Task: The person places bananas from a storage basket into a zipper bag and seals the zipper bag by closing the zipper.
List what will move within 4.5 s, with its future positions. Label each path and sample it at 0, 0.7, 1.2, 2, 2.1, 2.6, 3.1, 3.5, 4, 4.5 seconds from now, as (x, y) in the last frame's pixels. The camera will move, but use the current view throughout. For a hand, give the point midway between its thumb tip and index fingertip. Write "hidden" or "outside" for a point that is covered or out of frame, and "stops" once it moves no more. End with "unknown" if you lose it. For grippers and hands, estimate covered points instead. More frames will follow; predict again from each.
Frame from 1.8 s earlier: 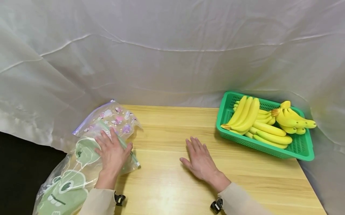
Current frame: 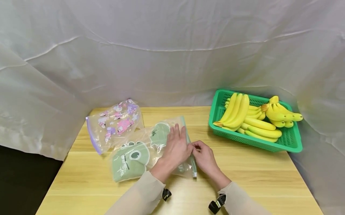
clear zipper bag with green cartoon print: (154, 150) (157, 149) (170, 138) (183, 133) (189, 133) (178, 145) (181, 152) (183, 154) (177, 153) (177, 141)
left hand: (187, 135) (186, 139) (195, 128) (175, 125) (173, 126) (151, 132) (149, 133) (144, 122) (149, 122) (147, 116)
right hand: (191, 146) (197, 143) (208, 133) (205, 122) (209, 121) (188, 127) (195, 130) (201, 126) (174, 137) unknown

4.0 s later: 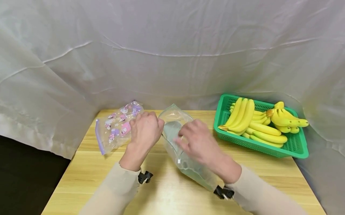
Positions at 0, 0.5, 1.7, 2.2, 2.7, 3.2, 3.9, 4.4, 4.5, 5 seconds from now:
clear zipper bag with green cartoon print: (184, 152) (184, 140) (184, 145) stops
banana bunch with orange-brown stem: (240, 117) (240, 117) (240, 117) (240, 117) (240, 117) (240, 117) (240, 117) (240, 115) (240, 115) (244, 111)

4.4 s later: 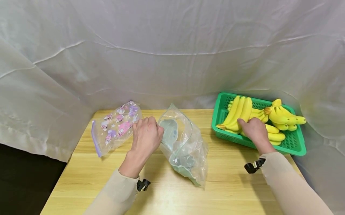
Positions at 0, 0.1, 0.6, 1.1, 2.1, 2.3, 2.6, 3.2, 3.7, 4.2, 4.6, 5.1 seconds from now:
clear zipper bag with green cartoon print: (184, 146) (184, 146) (184, 145) (184, 145) (185, 146) (185, 146) (185, 146) (184, 145) (186, 147) (188, 153) (192, 154) (197, 154)
banana bunch with orange-brown stem: (238, 115) (237, 114) (242, 110) (236, 114) (238, 116) (237, 116) (236, 113) (231, 111) (206, 120) (197, 132) (201, 136) (204, 138)
left hand: (157, 129) (157, 129) (157, 129) (157, 129) (158, 129) (158, 129) (158, 129) (158, 129) (159, 128) (164, 130) (174, 133) (180, 134)
right hand: (244, 124) (245, 123) (250, 112) (237, 118) (243, 118) (242, 116) (241, 112) (238, 111) (213, 116) (196, 125) (196, 126) (200, 125)

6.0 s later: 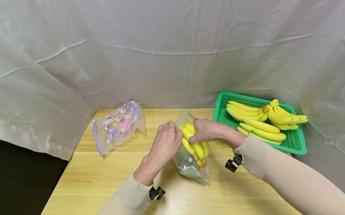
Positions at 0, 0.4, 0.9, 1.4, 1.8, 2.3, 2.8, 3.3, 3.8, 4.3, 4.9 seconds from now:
clear zipper bag with green cartoon print: (191, 155) (192, 157) (189, 156) (186, 159) (182, 157) (187, 168) (182, 150) (182, 154) (180, 152) (185, 136) (177, 134)
banana bunch with orange-brown stem: (195, 143) (191, 137) (186, 138) (185, 136) (183, 141) (187, 148) (181, 133) (180, 144) (184, 147) (181, 124) (174, 133)
left hand: (179, 133) (182, 136) (177, 133) (181, 135) (172, 128) (174, 126) (173, 129) (167, 131) (169, 134) (176, 136) (161, 128)
right hand: (193, 135) (192, 125) (186, 131) (186, 127) (182, 136) (190, 142) (182, 132) (179, 136) (182, 133) (183, 130) (193, 131)

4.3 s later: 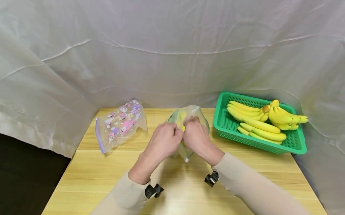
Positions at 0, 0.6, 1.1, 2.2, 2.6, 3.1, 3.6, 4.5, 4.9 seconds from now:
clear zipper bag with green cartoon print: (187, 134) (178, 132) (184, 132) (185, 134) stops
banana bunch with orange-brown stem: (183, 122) (176, 131) (181, 129) (179, 135) (183, 137) stops
left hand: (177, 134) (163, 126) (160, 123) (163, 126) (170, 129) stops
right hand: (185, 129) (194, 130) (204, 111) (206, 121) (200, 120) (194, 119) (219, 118) (279, 112) (281, 114)

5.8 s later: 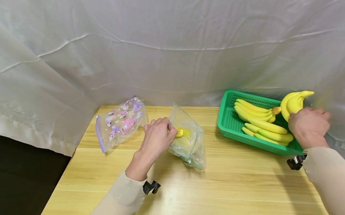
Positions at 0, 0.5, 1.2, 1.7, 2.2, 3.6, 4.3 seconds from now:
clear zipper bag with green cartoon print: (187, 138) (187, 138) (187, 138) (187, 138) (187, 139) (184, 137) (191, 145)
banana bunch with orange-brown stem: (184, 138) (184, 138) (184, 138) (184, 138) (183, 138) (176, 134) (181, 134)
banana bunch with yellow stem: (295, 106) (278, 100) (261, 108) (259, 108) (260, 106) (234, 110) (209, 121)
right hand: (304, 114) (287, 109) (271, 107) (260, 107) (255, 106) (239, 113) (215, 120)

